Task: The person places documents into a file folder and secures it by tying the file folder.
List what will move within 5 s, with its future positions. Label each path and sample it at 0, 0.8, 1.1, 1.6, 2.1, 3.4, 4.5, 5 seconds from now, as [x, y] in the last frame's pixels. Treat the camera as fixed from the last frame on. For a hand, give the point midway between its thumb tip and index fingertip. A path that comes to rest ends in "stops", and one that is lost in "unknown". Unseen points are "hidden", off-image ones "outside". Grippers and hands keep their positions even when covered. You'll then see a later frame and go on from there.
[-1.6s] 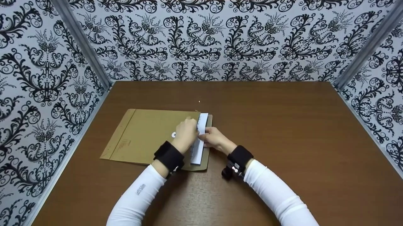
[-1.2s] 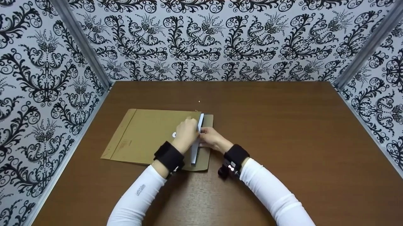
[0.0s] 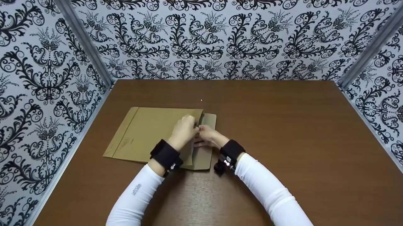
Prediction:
left hand: [196, 131] [197, 132] [198, 133] [199, 135] [198, 139] [186, 143] [186, 135] [194, 127]
right hand: [193, 134] [199, 135] [207, 140] [210, 147] [208, 146] [196, 158] [195, 163] [196, 164]

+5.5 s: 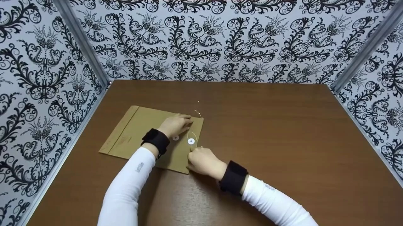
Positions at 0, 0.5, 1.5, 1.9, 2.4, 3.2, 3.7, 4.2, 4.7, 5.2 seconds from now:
brown paper file folder: [153, 137] [155, 140] [173, 151] [183, 159] [201, 160] [224, 154] stops
folder's white tie string: [194, 134] [194, 134] [211, 127] [218, 124] [227, 121] [231, 112] stops
left hand: [192, 126] [192, 126] [196, 125] [198, 126] [200, 128] unknown
right hand: [193, 166] [196, 166] [218, 153] [225, 146] [231, 137] [234, 121] [235, 122] [232, 129] unknown

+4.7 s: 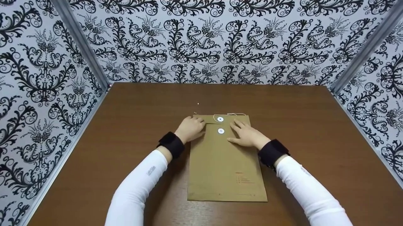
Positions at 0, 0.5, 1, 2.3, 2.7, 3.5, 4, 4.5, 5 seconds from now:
folder's white tie string: [230, 114] [230, 114] [229, 113] [213, 122] [212, 125] [216, 144] [221, 147] [224, 145] [226, 145]
left hand: [206, 130] [217, 125] [214, 123] [204, 128] [207, 139] [213, 155] [220, 160] [227, 159] [230, 162]

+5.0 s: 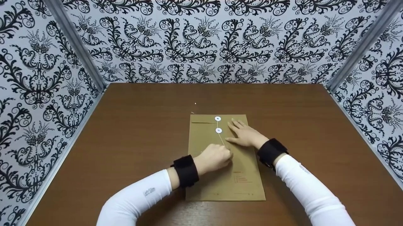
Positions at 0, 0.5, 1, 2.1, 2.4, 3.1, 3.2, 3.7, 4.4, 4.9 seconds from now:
folder's white tie string: [224, 144] [229, 156] [229, 156] [229, 156] [229, 156] [230, 154] [230, 154] [232, 149] [237, 142] [240, 129]
left hand: [228, 161] [217, 149] [211, 136] [214, 130] stops

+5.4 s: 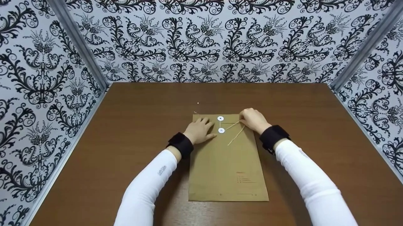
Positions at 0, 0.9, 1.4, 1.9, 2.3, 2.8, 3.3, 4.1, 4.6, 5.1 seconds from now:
folder's white tie string: [240, 122] [229, 116] [225, 115] [221, 116] [220, 116] [222, 115] [222, 115] [221, 114] [217, 115] [208, 120]
right hand: [242, 122] [231, 116] [226, 115] [221, 115] [220, 115] [230, 119] [235, 127] stops

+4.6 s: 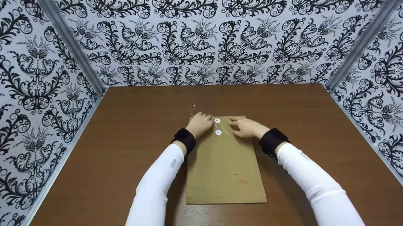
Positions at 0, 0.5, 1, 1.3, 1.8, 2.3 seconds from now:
folder's white tie string: [213, 117] [205, 122] [202, 129] [203, 138] [209, 145] [217, 148]
left hand: [212, 123] [200, 126] [196, 137] [197, 144] [205, 157] [216, 164]

